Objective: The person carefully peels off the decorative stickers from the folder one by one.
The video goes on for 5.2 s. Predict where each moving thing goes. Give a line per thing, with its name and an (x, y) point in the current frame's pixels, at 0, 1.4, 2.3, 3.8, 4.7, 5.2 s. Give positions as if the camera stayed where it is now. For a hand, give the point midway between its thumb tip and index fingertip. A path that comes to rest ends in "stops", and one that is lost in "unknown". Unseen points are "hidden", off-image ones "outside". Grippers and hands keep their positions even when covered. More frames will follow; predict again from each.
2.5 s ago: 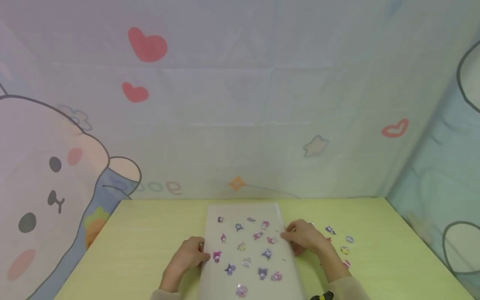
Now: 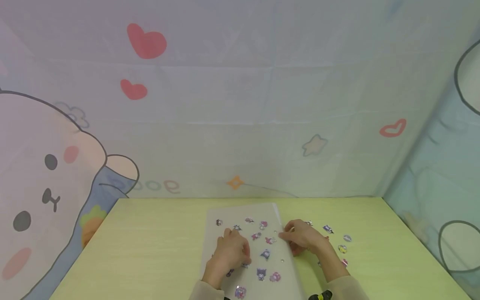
pale lavender cartoon sticker: (245, 265) (239, 258) (185, 245) hidden (174, 247) (174, 247)
left hand: (256, 251) (247, 243) (197, 234) (206, 232) (223, 250) (223, 249)

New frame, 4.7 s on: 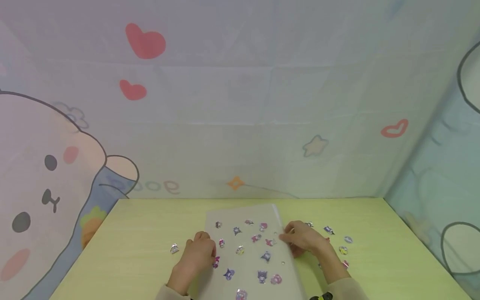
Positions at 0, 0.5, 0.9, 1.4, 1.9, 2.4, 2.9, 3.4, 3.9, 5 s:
magenta cartoon sticker: (216, 262) (216, 262) (216, 260) (215, 257) (214, 253) (201, 247) (187, 251) (188, 255) stops
left hand: (223, 251) (223, 250) (222, 247) (222, 244) (220, 242) (208, 237) (196, 241) (197, 246) (195, 245) (222, 248)

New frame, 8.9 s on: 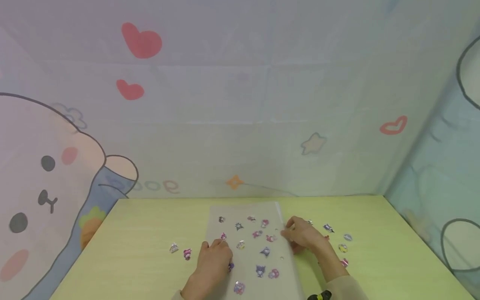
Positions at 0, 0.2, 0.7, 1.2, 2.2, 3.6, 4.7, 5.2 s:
small purple cartoon sticker: (231, 267) (231, 267) (230, 267) (231, 267) (230, 266) (224, 261) (186, 236) (188, 236)
left hand: (234, 258) (233, 256) (233, 255) (232, 254) (233, 253) (228, 248) (192, 228) (195, 224)

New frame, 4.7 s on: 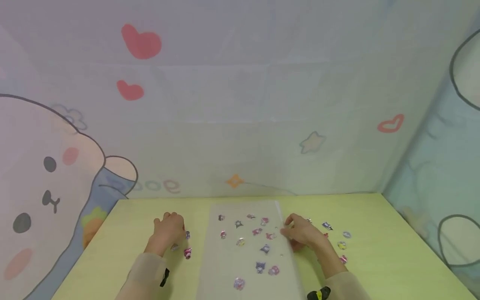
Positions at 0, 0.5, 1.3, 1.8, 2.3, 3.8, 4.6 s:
large dark purple cartoon sticker: (260, 268) (260, 268) (260, 268) (260, 268) (260, 268) (261, 265) (228, 246)
left hand: (193, 228) (195, 223) (198, 221) (238, 237) (263, 255) (262, 252) (232, 236)

